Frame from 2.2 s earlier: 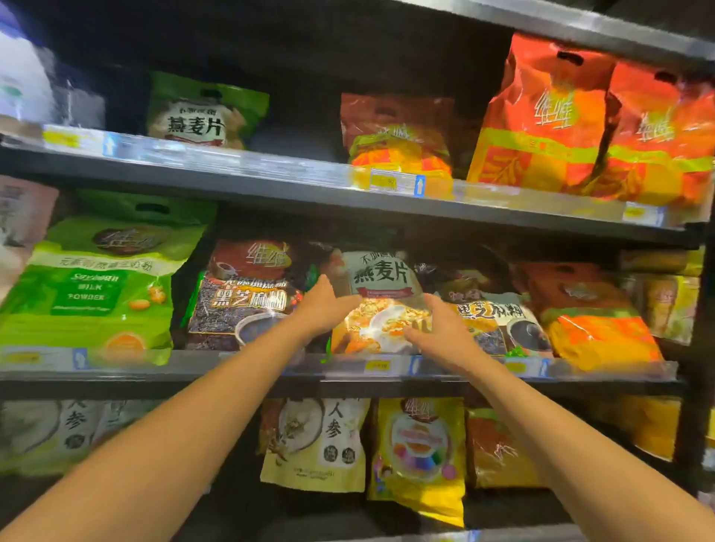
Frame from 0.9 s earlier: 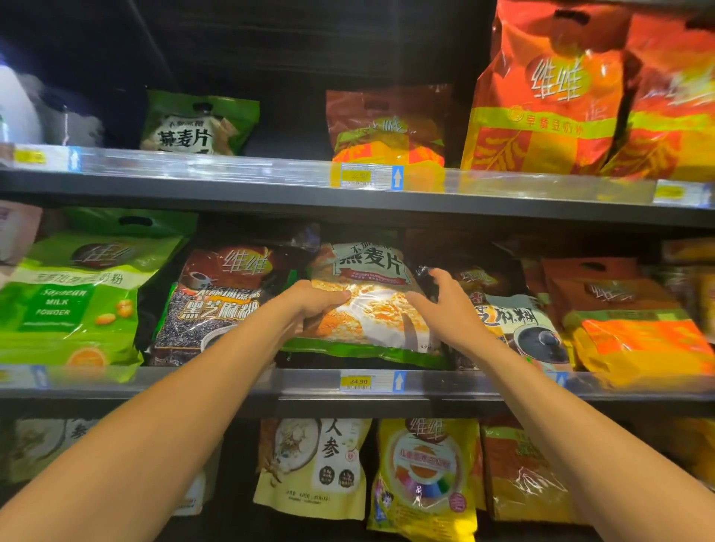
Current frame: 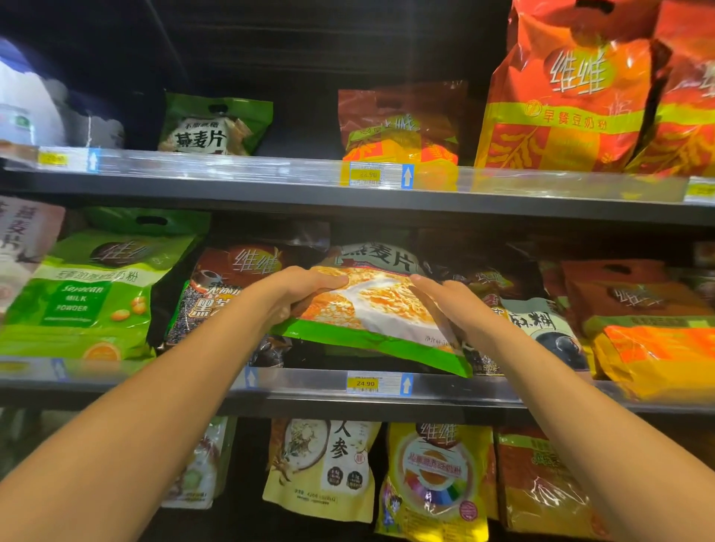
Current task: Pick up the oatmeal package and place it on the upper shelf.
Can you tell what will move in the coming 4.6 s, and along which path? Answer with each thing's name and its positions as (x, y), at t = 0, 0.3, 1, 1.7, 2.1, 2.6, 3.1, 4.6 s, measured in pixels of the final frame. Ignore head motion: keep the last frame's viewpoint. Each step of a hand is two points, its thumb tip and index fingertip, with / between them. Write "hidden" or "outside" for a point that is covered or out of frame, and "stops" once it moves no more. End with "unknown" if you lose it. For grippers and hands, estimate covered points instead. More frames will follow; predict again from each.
green-edged oatmeal bag: (372, 300) (368, 304) (364, 317) (348, 346) (324, 352) (147, 333) outside (119, 72)
left hand: (349, 285)/(336, 300) (346, 292)/(333, 306) (335, 301)/(322, 318) (328, 320)/(291, 344) (287, 352)/(286, 343) (106, 371)/(118, 338) outside (100, 93)/(106, 91)
right hand: (409, 271)/(429, 286) (396, 284)/(394, 307) (405, 296)/(404, 319) (388, 321)/(416, 345) (375, 356)/(392, 339) (194, 393)/(247, 310) outside/(87, 207) (147, 78)/(169, 71)

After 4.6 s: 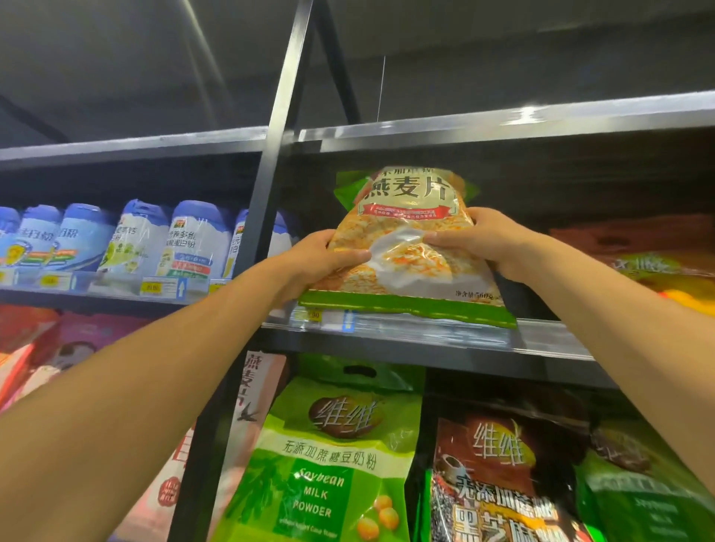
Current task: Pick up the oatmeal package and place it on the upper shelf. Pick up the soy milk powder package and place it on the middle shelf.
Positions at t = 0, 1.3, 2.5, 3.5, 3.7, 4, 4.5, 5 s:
green-edged oatmeal bag: (407, 238) (395, 273) stops
green soy milk powder bag: (332, 464) (332, 464) (332, 464) (332, 464) (332, 464) (329, 477) (339, 465) (352, 459)
left hand: (371, 254)/(362, 250) (374, 309)/(344, 291) (353, 287)/(339, 233) (275, 540)/(261, 449) outside/(264, 467) (262, 535)/(254, 458) (257, 470)/(252, 454) (289, 447)/(273, 466)
right hand: (423, 240)/(431, 230) (409, 313)/(420, 287) (408, 275)/(427, 220) outside/(450, 512) outside/(427, 518) (382, 510)/(396, 535) (410, 439)/(399, 464) (426, 447)/(407, 465)

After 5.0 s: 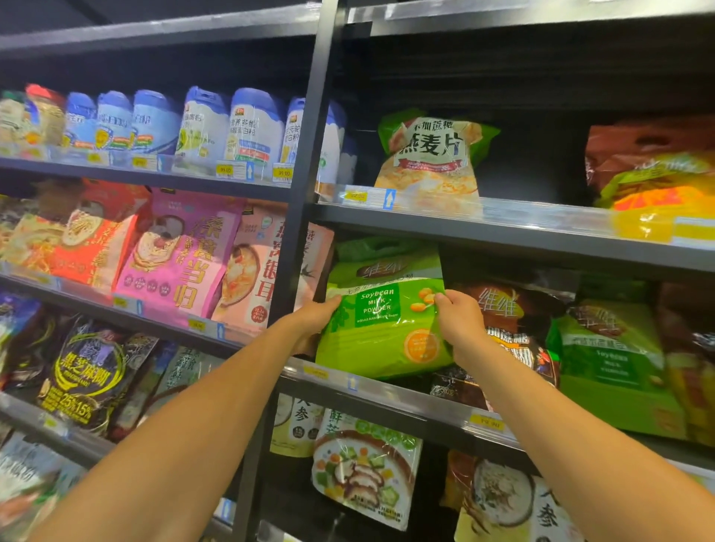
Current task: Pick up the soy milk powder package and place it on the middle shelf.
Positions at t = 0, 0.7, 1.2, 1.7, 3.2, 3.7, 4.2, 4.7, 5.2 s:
green soy milk powder bag: (383, 308) (390, 303) (397, 310) (413, 367) (697, 437) (646, 356) (639, 372) (632, 366) (624, 361)
left hand: (339, 293)/(325, 308) (356, 284)/(355, 301) (362, 279)/(368, 295) (362, 332)/(366, 343) (705, 425)/(683, 409) (665, 344)/(608, 338) (660, 419)/(590, 358) (627, 434)/(569, 352) (621, 422)/(572, 372)
right hand: (441, 295)/(425, 306) (451, 293)/(441, 296) (467, 299)/(457, 305) (454, 412)/(479, 388) outside outside outside (708, 462)/outside (686, 440)/(710, 373)

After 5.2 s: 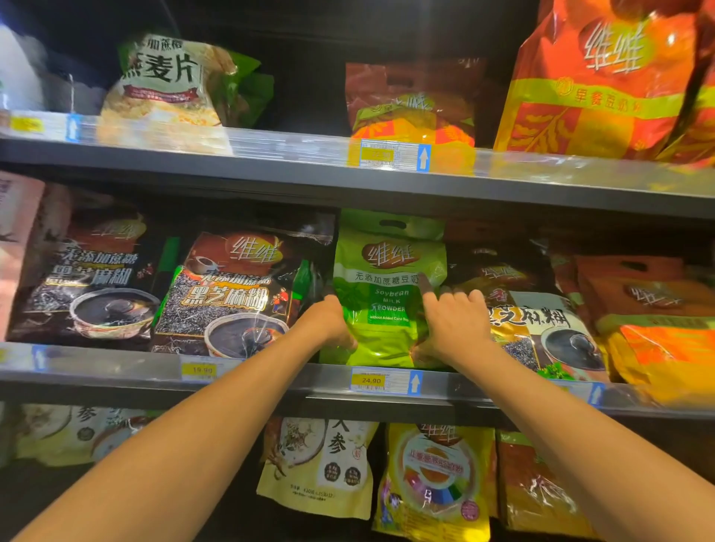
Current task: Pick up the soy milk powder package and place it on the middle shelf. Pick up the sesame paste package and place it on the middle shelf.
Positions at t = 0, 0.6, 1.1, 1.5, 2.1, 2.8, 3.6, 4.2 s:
black and red sesame paste bag with green sides: (232, 294) (232, 294) (232, 294) (232, 294) (214, 296) (189, 282) (113, 272) (124, 280)
left hand: (358, 344)/(330, 307) (351, 342)/(323, 303) (299, 291)/(312, 274) (208, 297)/(152, 253) (180, 338)/(177, 328) (122, 316)/(146, 293) (25, 306)/(18, 270) (22, 328)/(15, 276)
right hand: (404, 348)/(426, 288) (409, 353)/(425, 288) (377, 330)/(388, 291) (291, 305)/(321, 266) (240, 285)/(310, 269) (199, 272)/(276, 246) (79, 269)/(178, 236) (87, 309)/(162, 242)

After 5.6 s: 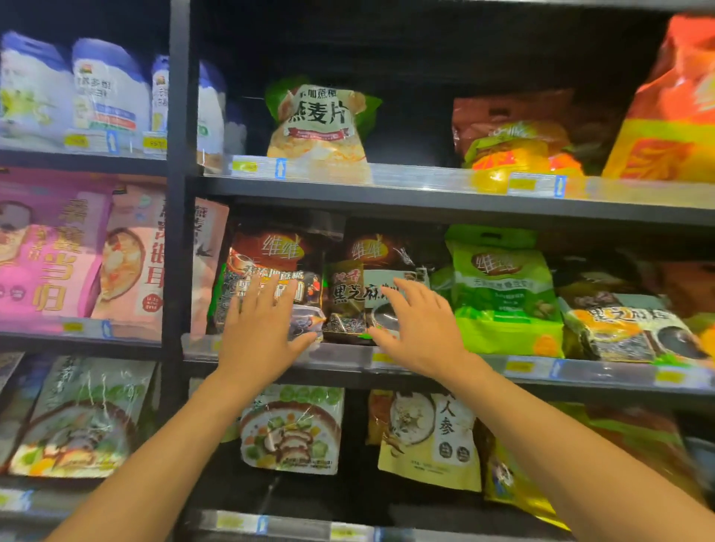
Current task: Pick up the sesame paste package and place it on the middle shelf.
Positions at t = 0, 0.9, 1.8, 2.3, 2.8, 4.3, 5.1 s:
black sesame paste bag with yellow label: (626, 316) (626, 316) (618, 318) (631, 315) (680, 321) outside (421, 423)
left hand: (318, 331)/(291, 279) (654, 384)/(608, 321) (622, 340)/(596, 348) (631, 307)/(605, 316) (678, 316)/(648, 327) outside (412, 534)/(374, 495)
right hand: (369, 325)/(384, 288) outside (650, 307)/(665, 312) (656, 287)/(658, 311) (714, 295)/(712, 298) outside (461, 488)/(473, 451)

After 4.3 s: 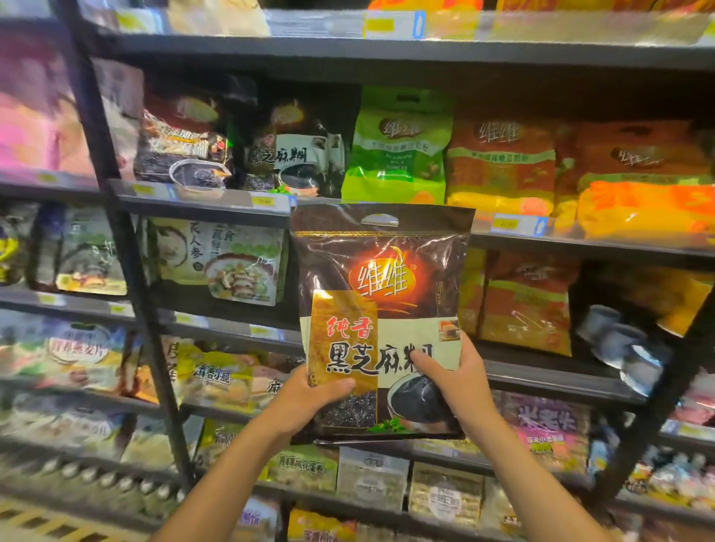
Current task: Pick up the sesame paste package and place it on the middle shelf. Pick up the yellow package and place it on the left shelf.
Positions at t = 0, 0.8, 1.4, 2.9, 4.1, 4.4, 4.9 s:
black sesame paste bag with yellow label: (380, 322) (232, 229) (245, 79) (286, 145) (276, 148) stops
left hand: (356, 381)/(344, 373) (199, 280)/(214, 277) (229, 149)/(222, 144) (269, 170)/(262, 164) (232, 180)/(230, 158) (221, 239)/(222, 216) (232, 325)/(236, 300)
right hand: (412, 357)/(427, 338) (266, 274)/(283, 254) (276, 132)/(293, 110) (306, 165)/(311, 159) (292, 183)/(309, 165) (274, 244)/(283, 222) (296, 325)/(306, 301)

